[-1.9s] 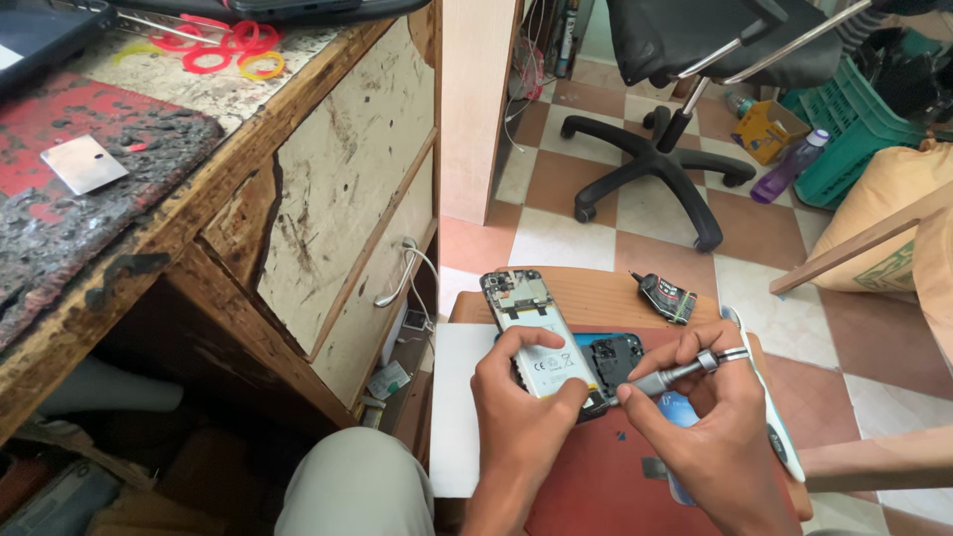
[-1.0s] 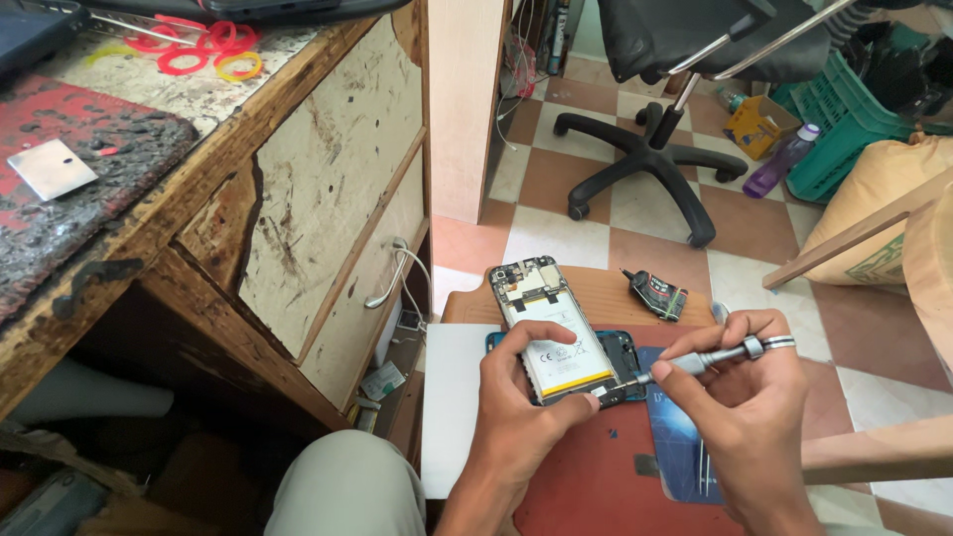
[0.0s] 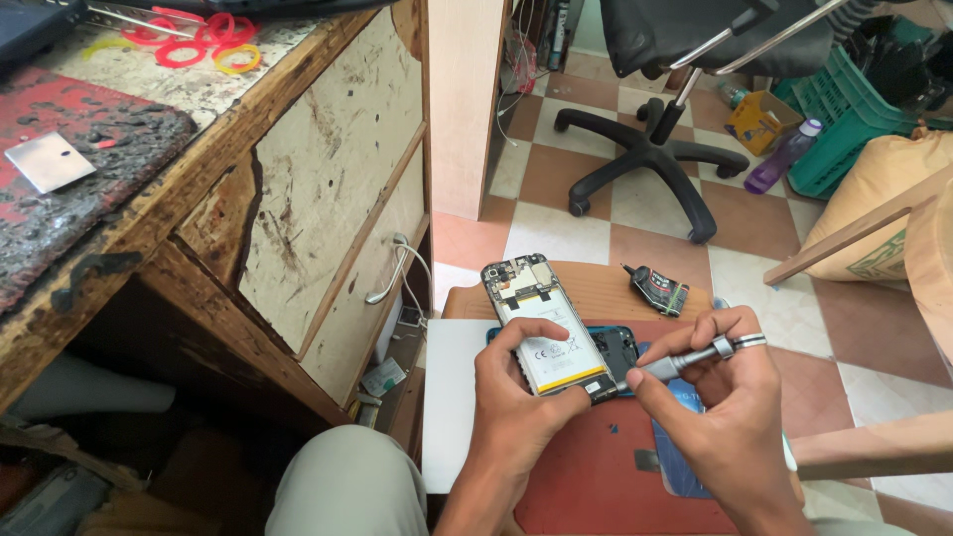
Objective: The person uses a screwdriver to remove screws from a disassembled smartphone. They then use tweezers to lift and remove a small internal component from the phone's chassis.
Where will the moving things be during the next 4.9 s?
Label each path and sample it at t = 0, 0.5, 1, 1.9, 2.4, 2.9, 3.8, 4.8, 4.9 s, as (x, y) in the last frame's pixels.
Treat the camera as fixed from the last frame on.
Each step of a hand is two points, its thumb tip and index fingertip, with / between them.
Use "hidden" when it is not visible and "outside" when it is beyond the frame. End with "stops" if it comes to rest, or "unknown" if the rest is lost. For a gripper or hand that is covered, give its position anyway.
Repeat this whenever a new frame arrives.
opened smartphone chassis with white battery: (545, 329) (543, 329) (533, 337) (527, 345) stops
silver precision screwdriver: (679, 363) (669, 370) (638, 382) (634, 382) (633, 382) (633, 382) (652, 363) (630, 374) (630, 375)
left hand: (585, 393)/(565, 339) (579, 399)/(567, 343) (563, 401)/(562, 355) (558, 406)/(557, 357) (559, 405)/(555, 356) (557, 404)/(552, 357) stops
right hand: (636, 377)/(693, 345) (630, 391)/(676, 355) (624, 394)/(617, 339) (613, 380)/(620, 351) (603, 381)/(616, 359) (605, 391)/(625, 382) (620, 361)/(651, 360) (606, 377)/(630, 364) (605, 382)/(626, 361)

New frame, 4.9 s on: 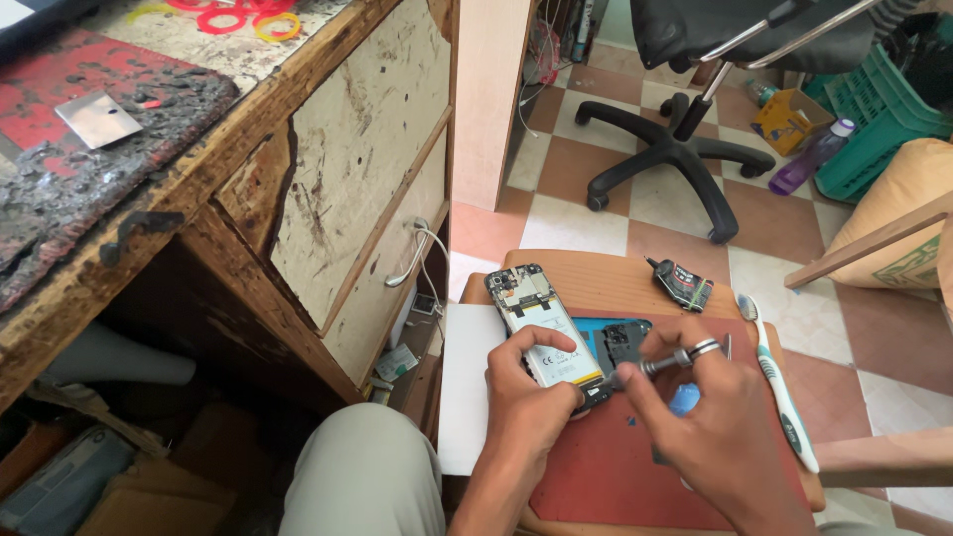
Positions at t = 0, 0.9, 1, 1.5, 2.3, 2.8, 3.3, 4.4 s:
opened smartphone chassis with white battery: (545, 337) (546, 341) (546, 342) (548, 340) (544, 341) (544, 343) (522, 321) (546, 339)
silver precision screwdriver: (652, 368) (638, 374) (641, 374) (644, 370) (642, 372) (670, 358) (685, 348) (668, 362)
left hand: (574, 395)/(571, 353) (540, 375)/(573, 352) (541, 376)/(574, 351) (542, 376)/(575, 349) (535, 379)/(570, 351) (540, 388)/(570, 352) (510, 376)/(532, 331) (530, 387)/(562, 350)
right hand: (626, 374)/(648, 354) (619, 385)/(624, 348) (613, 373)/(631, 353) (616, 375)/(629, 348) (609, 378)/(626, 356) (651, 351)/(674, 344) (654, 352)/(674, 332) (651, 348)/(682, 347)

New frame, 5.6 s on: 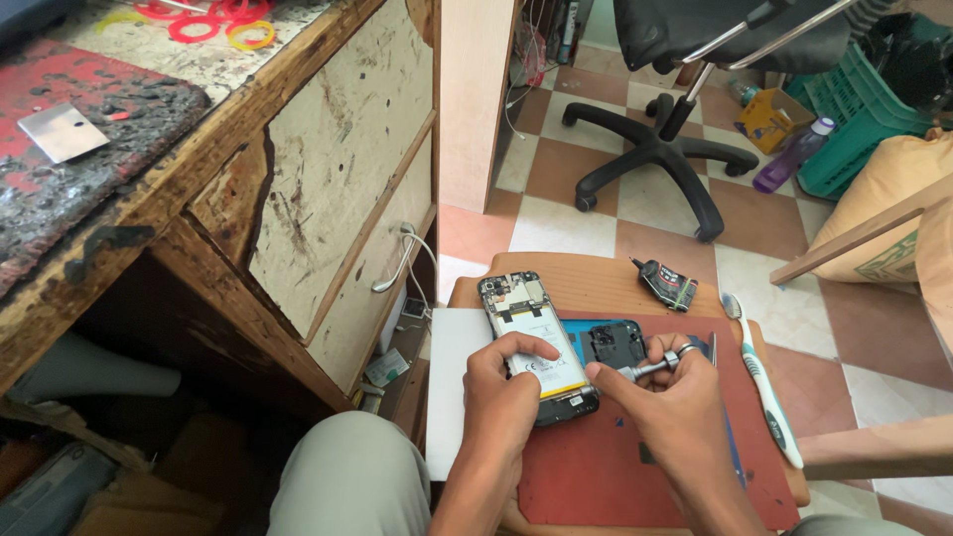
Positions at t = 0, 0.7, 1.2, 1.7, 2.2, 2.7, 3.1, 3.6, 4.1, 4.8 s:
silver precision screwdriver: (640, 372) (638, 367) (637, 367) (615, 376) (618, 384) (617, 387) (609, 391) (609, 388) (610, 388) (674, 345)
left hand: (524, 394)/(555, 358) (524, 397)/(554, 360) (524, 397)/(552, 361) (531, 395)/(557, 360) (530, 397)/(557, 355) (531, 395)/(557, 356) (531, 394)/(556, 350) (532, 394)/(560, 349) (529, 393)/(558, 349) (509, 374)/(536, 338)
right hand: (595, 369)/(644, 364) (594, 382)/(646, 354) (593, 384)/(643, 355) (580, 403)/(621, 375) (585, 390)/(602, 366) (588, 394)/(601, 376) (589, 407)/(591, 363) (594, 409)/(592, 360) (593, 406)/(593, 357) (648, 342)/(679, 322)

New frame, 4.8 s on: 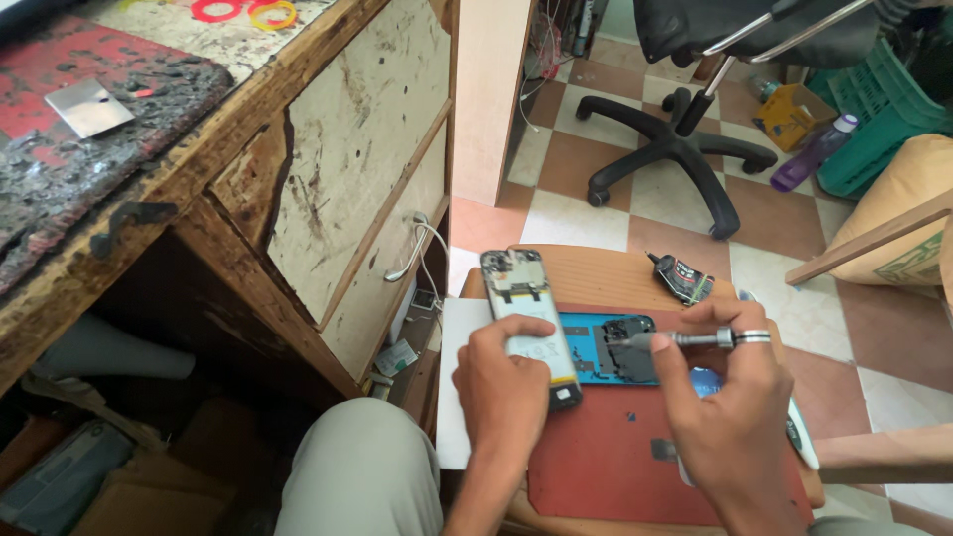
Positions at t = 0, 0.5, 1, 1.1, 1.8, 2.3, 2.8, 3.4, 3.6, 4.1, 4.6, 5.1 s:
opened smartphone chassis with white battery: (529, 329) (518, 327) (531, 335) (540, 340) (534, 341) (537, 340) (536, 340) (538, 341) (543, 342) (547, 342) stops
silver precision screwdriver: (688, 339) (671, 344) (665, 355) (644, 360) (618, 370) (620, 369) (619, 370) (611, 379) (611, 384) (621, 388) stops
left hand: (518, 365)/(547, 331) (507, 361)/(535, 328) (516, 372)/(552, 334) (522, 372)/(563, 332) (519, 370)/(559, 334) (521, 373)/(558, 337) (521, 374)/(558, 338) (524, 379)/(560, 337) (527, 375)/(562, 338) (530, 376)/(565, 334) stops
right hand: (661, 336)/(694, 316) (642, 354)/(663, 332) (637, 347)/(688, 341) (609, 365)/(663, 353) (586, 383)/(638, 359) (588, 383)/(639, 359) (590, 384)/(639, 359) (575, 397)/(620, 374) (570, 390)/(611, 378) (598, 395)/(610, 374) (605, 397)/(608, 348) (605, 401)/(613, 367)

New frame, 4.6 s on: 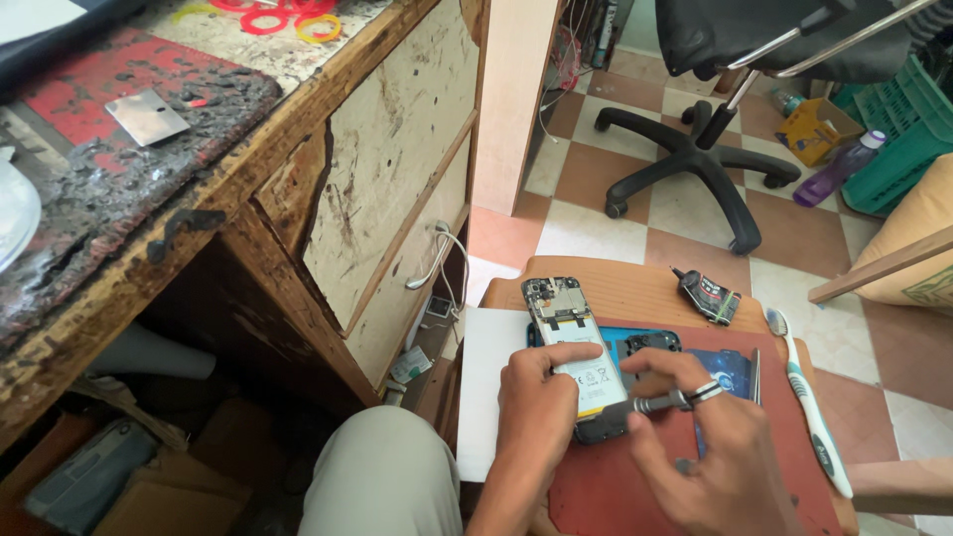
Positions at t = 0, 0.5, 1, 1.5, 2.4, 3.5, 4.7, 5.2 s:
opened smartphone chassis with white battery: (576, 357) (578, 359) (578, 360) (577, 359) (578, 360) (540, 331) (556, 332) (555, 334)
silver precision screwdriver: (652, 404) (657, 406) (655, 407) (652, 407) (647, 408) (720, 366) (671, 386) (670, 384)
left hand: (559, 392)/(594, 351) (561, 394)/(595, 353) (562, 397)/(598, 357) (561, 396)/(598, 356) (563, 392)/(600, 354) (550, 352)/(557, 326) (565, 369)/(579, 322) (568, 368)/(578, 322)
right hand: (636, 413)/(639, 364) (635, 418)/(644, 383) (638, 419)/(640, 382) (634, 420)/(639, 369) (612, 417)/(627, 381) (707, 365)/(734, 357) (645, 392)/(702, 374) (639, 392)/(694, 371)

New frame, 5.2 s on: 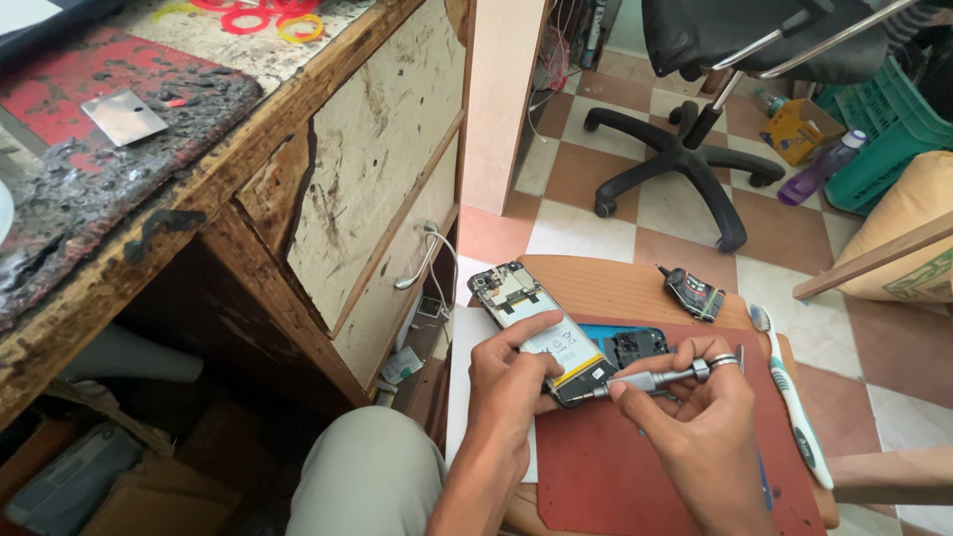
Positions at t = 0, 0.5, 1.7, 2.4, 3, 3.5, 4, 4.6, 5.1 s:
silver precision screwdriver: (652, 380) (652, 382) (637, 398) (637, 401) (635, 401) (638, 403) (644, 404) (778, 353) (765, 361)
left hand: (552, 366)/(563, 319) (554, 369)/(563, 320) (556, 381)/(564, 326) stops
right hand: (623, 388)/(676, 366) (617, 395)/(668, 373) (608, 407)/(619, 363) (619, 419)/(631, 373) (607, 413)/(623, 377) (614, 417)/(626, 381) (611, 411)/(633, 396) (767, 344)/(797, 348) (748, 357)/(777, 369)

